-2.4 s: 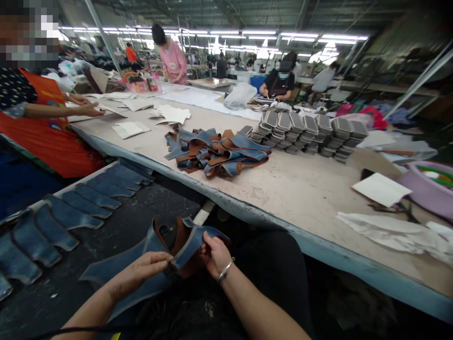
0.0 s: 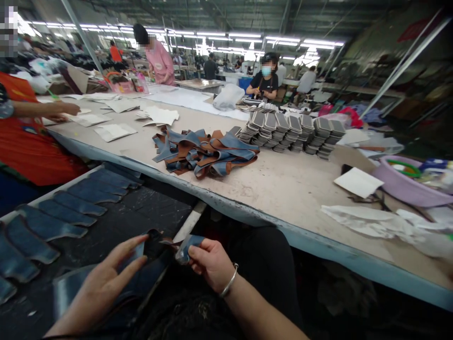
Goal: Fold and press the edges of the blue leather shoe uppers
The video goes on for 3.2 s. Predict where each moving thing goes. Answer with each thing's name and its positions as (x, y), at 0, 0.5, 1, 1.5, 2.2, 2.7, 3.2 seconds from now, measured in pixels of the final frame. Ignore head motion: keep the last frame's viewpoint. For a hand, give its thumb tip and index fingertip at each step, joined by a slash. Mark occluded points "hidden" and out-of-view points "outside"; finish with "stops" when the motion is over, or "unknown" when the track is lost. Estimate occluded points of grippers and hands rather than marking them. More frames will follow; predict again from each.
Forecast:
blue leather shoe upper: (188, 248) (191, 247) (181, 253) (181, 254) (178, 258) (179, 256) (181, 261)
left hand: (147, 254)/(146, 237) (184, 257)/(191, 251) (179, 263)/(180, 260) (183, 265)/(183, 262) (181, 265)/(182, 271) stops
right hand: (190, 249)/(185, 251) (190, 248)/(187, 251) (181, 260)/(178, 255) (184, 262)/(181, 264) (183, 269)/(178, 268) (185, 267)/(178, 265) (179, 270)/(191, 281)

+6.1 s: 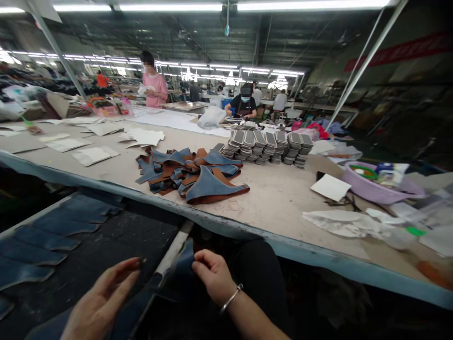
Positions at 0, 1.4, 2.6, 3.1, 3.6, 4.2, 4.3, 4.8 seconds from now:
blue leather shoe upper: (180, 272) (176, 293) (169, 292) (176, 291) (174, 293) (186, 293) (193, 292) (191, 317)
left hand: (148, 277)/(150, 266) (174, 292)/(179, 290) (172, 291)/(166, 290) (181, 295)/(179, 295) (171, 292)/(170, 304) (183, 306)/(182, 305) (186, 333)/(180, 327) outside
right hand: (192, 265)/(191, 267) (185, 290)/(178, 293) (174, 294)/(178, 282) (180, 292)/(182, 264) (183, 276)/(182, 282) (183, 286)/(192, 301) (191, 275)/(198, 292) (198, 262)/(200, 280)

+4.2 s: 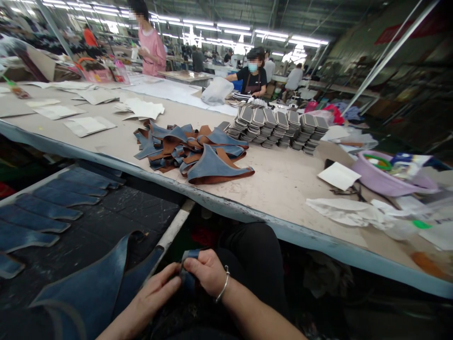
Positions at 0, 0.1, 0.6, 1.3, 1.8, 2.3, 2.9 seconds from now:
blue leather shoe upper: (188, 267) (195, 267) (193, 289) (171, 230) (202, 243) (198, 245) (184, 249)
left hand: (185, 279)/(184, 277) (188, 302)/(182, 297) (179, 313)/(172, 327) (152, 206)/(171, 209) (194, 256)/(198, 258) (190, 259)/(197, 260) (187, 260)/(191, 261)
right hand: (185, 261)/(193, 275) (193, 252)/(199, 267) (200, 240)/(202, 256) (201, 255)/(187, 266) (207, 231)/(198, 228) (200, 236)/(193, 232) (196, 257)/(188, 257)

